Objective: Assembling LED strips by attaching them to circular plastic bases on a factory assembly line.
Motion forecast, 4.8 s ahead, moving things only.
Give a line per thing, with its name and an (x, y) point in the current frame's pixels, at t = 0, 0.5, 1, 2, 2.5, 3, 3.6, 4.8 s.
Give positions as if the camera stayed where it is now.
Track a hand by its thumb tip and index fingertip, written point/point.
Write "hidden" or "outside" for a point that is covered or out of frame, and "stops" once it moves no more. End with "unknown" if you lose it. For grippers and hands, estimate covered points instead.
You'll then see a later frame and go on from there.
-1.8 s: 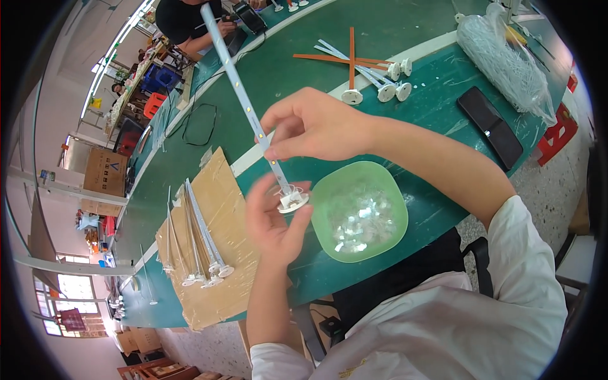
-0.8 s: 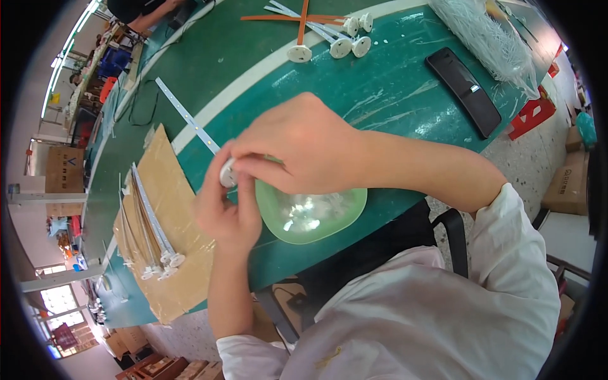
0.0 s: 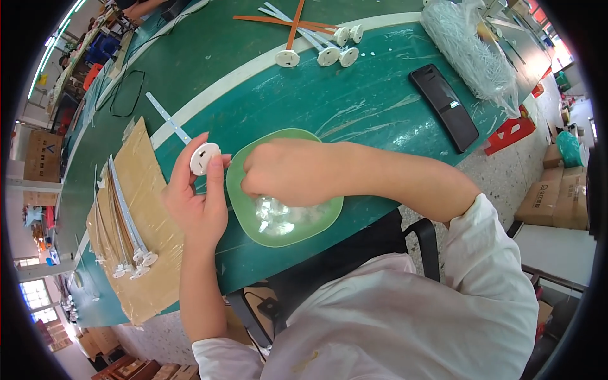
LED strip with round white base: (179, 130) (172, 144) (176, 160) (167, 161) (155, 150) (148, 133) hidden (129, 206)
orange-backed LED strip with round white base: (295, 26) (295, 26) (295, 26) (295, 26) (295, 26) (295, 26) (292, 21) (132, 70)
left hand: (216, 156)/(206, 135) (212, 170)/(185, 130) (230, 174)/(196, 131) (235, 177)/(205, 139) (232, 169)/(205, 137) (210, 156)/(201, 137) (171, 179)/(166, 182) (230, 189)/(225, 146)
right hand: (279, 188)/(271, 187) (231, 154)/(225, 150) (231, 159)/(223, 155) (242, 171)/(232, 166) (234, 171)/(228, 165) (244, 133)/(244, 126) (296, 65)/(287, 57) (244, 177)/(230, 172)

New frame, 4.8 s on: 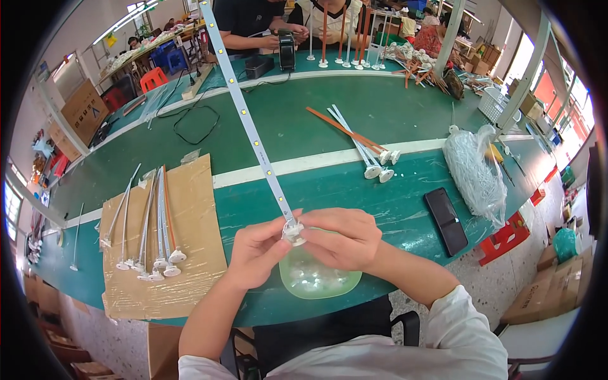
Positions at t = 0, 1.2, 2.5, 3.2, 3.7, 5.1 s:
orange-backed LED strip with round white base: (249, 123) (292, 136) (279, 146) (280, 172) (280, 173) (279, 161)
left hand: (286, 244)/(293, 214) (295, 245)/(298, 213) (276, 175)/(274, 150) (279, 177)/(274, 149) (278, 179)/(274, 155) (277, 175)/(263, 177)
right hand: (303, 239)/(304, 232) (308, 223)/(307, 201) (281, 166)/(282, 165) stops

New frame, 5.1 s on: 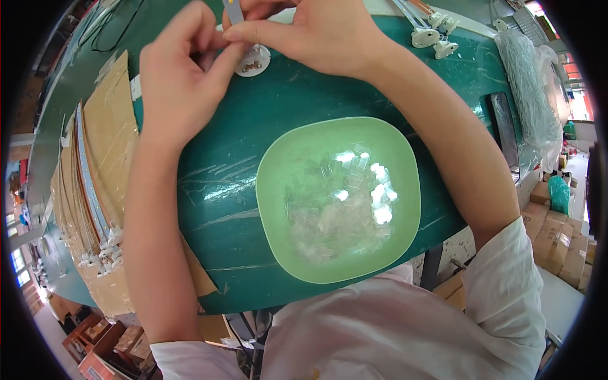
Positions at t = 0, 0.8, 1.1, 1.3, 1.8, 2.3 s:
orange-backed LED strip with round white base: (236, 15) (232, 19) (232, 13) (240, 12) outside outside
left hand: (234, 42)/(204, 52) (250, 66)/(230, 37) (251, 68)/(232, 38) (255, 65)/(238, 31) (259, 67)/(234, 35) (289, 109)/(306, 63)
right hand: (236, 27)/(239, 20) (238, 15)/(239, 17) (239, 30)/(241, 26) (244, 47)/(241, 28) (268, 40)/(258, 19) (294, 13)/(292, 6)

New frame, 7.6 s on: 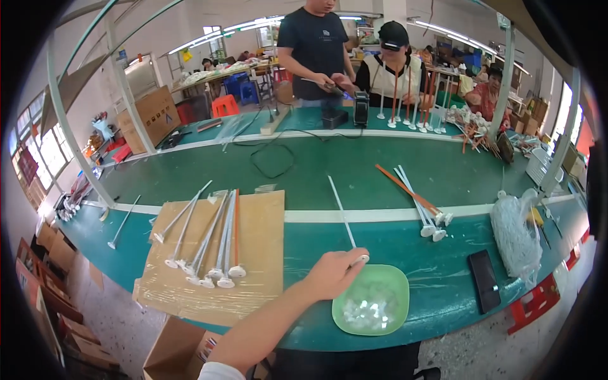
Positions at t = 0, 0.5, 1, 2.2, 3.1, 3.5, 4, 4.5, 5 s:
left hand: (362, 266)/(365, 258) (362, 265)/(365, 257) (358, 264)/(360, 254) (374, 290)/(366, 256) (361, 276)/(357, 253) (362, 280)/(359, 253) (362, 273)/(359, 252) (361, 268)/(359, 255) (365, 273)/(359, 255)

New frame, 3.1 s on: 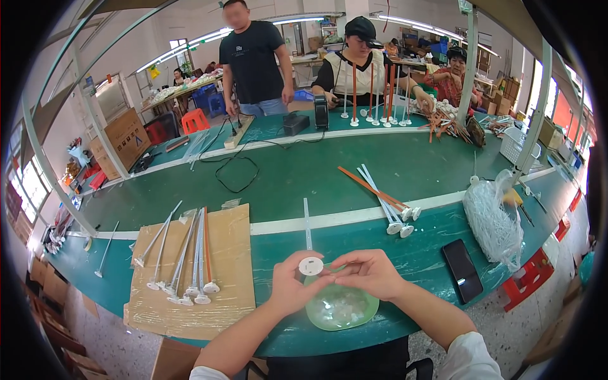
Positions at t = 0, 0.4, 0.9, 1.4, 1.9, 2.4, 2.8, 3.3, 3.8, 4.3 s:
orange-backed LED strip with round white base: (308, 230) (312, 230) (307, 232) (298, 231) (304, 235) (300, 236) (300, 236) (286, 241) (281, 250) (290, 235)
left hand: (329, 279)/(321, 257) (329, 283)/(322, 258) (328, 277)/(321, 257) (326, 272)/(322, 259) (330, 276)/(322, 260) (326, 274)/(320, 258) (325, 274)/(323, 249) (327, 277)/(335, 247) (333, 279)/(335, 249) (328, 279)/(333, 252)
right hand: (339, 280)/(332, 265) (339, 287)/(335, 280) (338, 281)/(339, 277) (338, 278)/(337, 271) (337, 277)/(334, 269) (341, 271)/(339, 266) (346, 268)/(344, 265) (345, 271)/(346, 269) (344, 273)/(343, 271) (340, 277)/(338, 272)

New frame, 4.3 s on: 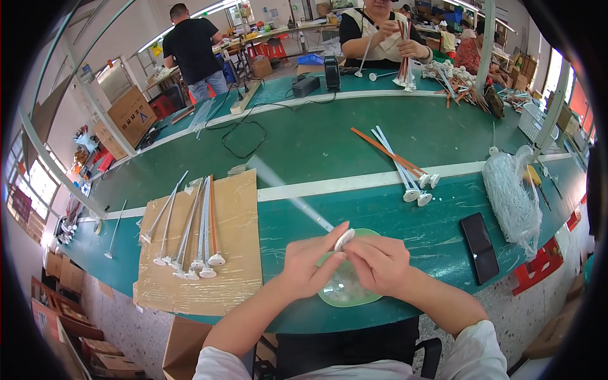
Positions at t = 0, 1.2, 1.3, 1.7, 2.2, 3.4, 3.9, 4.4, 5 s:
orange-backed LED strip with round white base: (297, 202) (216, 224) stops
small bunch of white and orange LED strips: (400, 166) (400, 166) (400, 166) (392, 176) (389, 182) (345, 181) stops
left hand: (338, 251)/(344, 221) (232, 272)/(223, 264) (243, 268)/(233, 259) (333, 240)/(329, 238) (307, 214)/(304, 219) (316, 218)/(308, 225) stops
right hand: (352, 250)/(349, 244) (407, 175)/(407, 167) (413, 171)/(414, 164) (415, 187)/(422, 185) (383, 190)/(399, 188) (410, 132)/(421, 133) (418, 137)/(423, 130) (423, 136)/(441, 109) (421, 135)/(427, 133)

